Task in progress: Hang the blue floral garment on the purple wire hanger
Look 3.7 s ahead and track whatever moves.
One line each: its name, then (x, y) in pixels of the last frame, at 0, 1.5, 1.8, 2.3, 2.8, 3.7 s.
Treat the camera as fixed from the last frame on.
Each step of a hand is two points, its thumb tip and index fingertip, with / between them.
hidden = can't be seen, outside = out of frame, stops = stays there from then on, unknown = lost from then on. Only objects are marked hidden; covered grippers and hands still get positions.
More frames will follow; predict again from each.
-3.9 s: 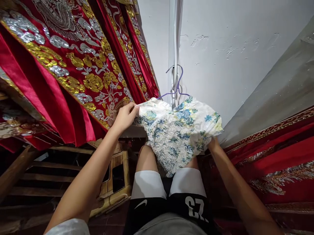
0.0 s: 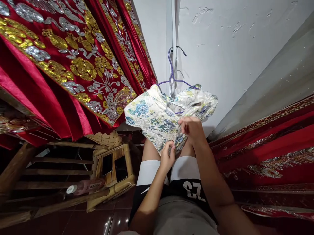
blue floral garment: (168, 117) (175, 121) (172, 132) (175, 151) (169, 135) (172, 134)
left hand: (173, 146)/(175, 148) (141, 123)/(143, 124) (145, 133)/(147, 135) (176, 140)/(178, 133) unknown
right hand: (181, 120)/(179, 125) (173, 145)/(173, 152) (173, 147)/(173, 154) (175, 141)/(173, 143) (182, 107)/(179, 97) (194, 117)/(191, 117)

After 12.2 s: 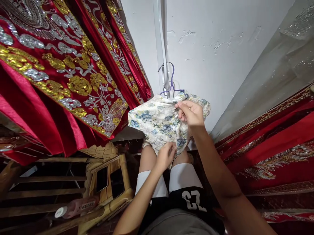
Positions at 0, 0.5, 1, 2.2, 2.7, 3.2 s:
blue floral garment: (167, 124) (166, 124) (170, 126) (170, 155) (171, 144) (164, 140)
left hand: (176, 148)/(177, 147) (157, 104)/(157, 106) (130, 126)/(133, 125) (176, 145)/(176, 140) (161, 150)/(156, 156) (139, 141)/(138, 144)
right hand: (177, 99)/(175, 108) (170, 119)/(172, 126) (175, 144)/(176, 149) (180, 134)/(165, 143) (176, 124)/(178, 120) (185, 119)/(189, 122)

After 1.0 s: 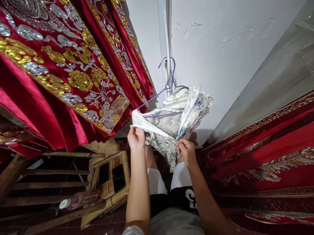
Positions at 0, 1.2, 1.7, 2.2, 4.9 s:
blue floral garment: (172, 124) (171, 153) (172, 143) (165, 138) (140, 137)
left hand: (132, 123)/(134, 122) (177, 143)/(177, 138) (162, 148)/(157, 154) (140, 139)/(139, 141) unknown
right hand: (176, 142)/(177, 148) (181, 132)/(166, 141) (178, 122)/(180, 118) (187, 117)/(192, 121) (195, 181)/(183, 144)

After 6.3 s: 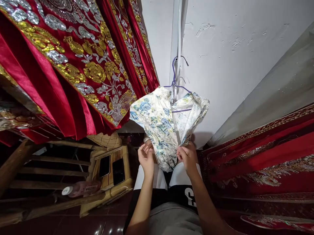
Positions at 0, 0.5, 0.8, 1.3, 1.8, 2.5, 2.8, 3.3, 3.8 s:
blue floral garment: (168, 125) (173, 120) (175, 121) (176, 125) (171, 119) (178, 134) (182, 148) (174, 145) (165, 135)
left hand: (154, 147)/(149, 145) (175, 152)/(175, 157) (177, 155)/(177, 159) (180, 105)/(180, 103) (122, 103)/(126, 103) (157, 140)/(158, 144) (190, 156)/(188, 155) (163, 151)/(159, 154) (144, 137)/(141, 139)
right hand: (177, 146)/(178, 156) (178, 129)/(176, 136) (183, 95)/(180, 105) (182, 105)/(181, 116) (178, 135)/(180, 142) (180, 142)/(176, 148) (189, 139)/(175, 141) (184, 127)/(180, 123) (185, 114)/(180, 111)

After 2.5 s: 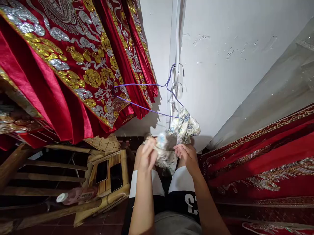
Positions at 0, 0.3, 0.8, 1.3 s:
blue floral garment: (176, 138) (180, 153) (173, 150) (163, 139)
left hand: (155, 145)/(156, 148) (187, 160)/(186, 160) (161, 155)/(157, 159) (143, 142)/(140, 143)
right hand: (178, 147)/(175, 153) (187, 143)/(173, 145) (182, 132)/(178, 127) (183, 118)/(178, 115)

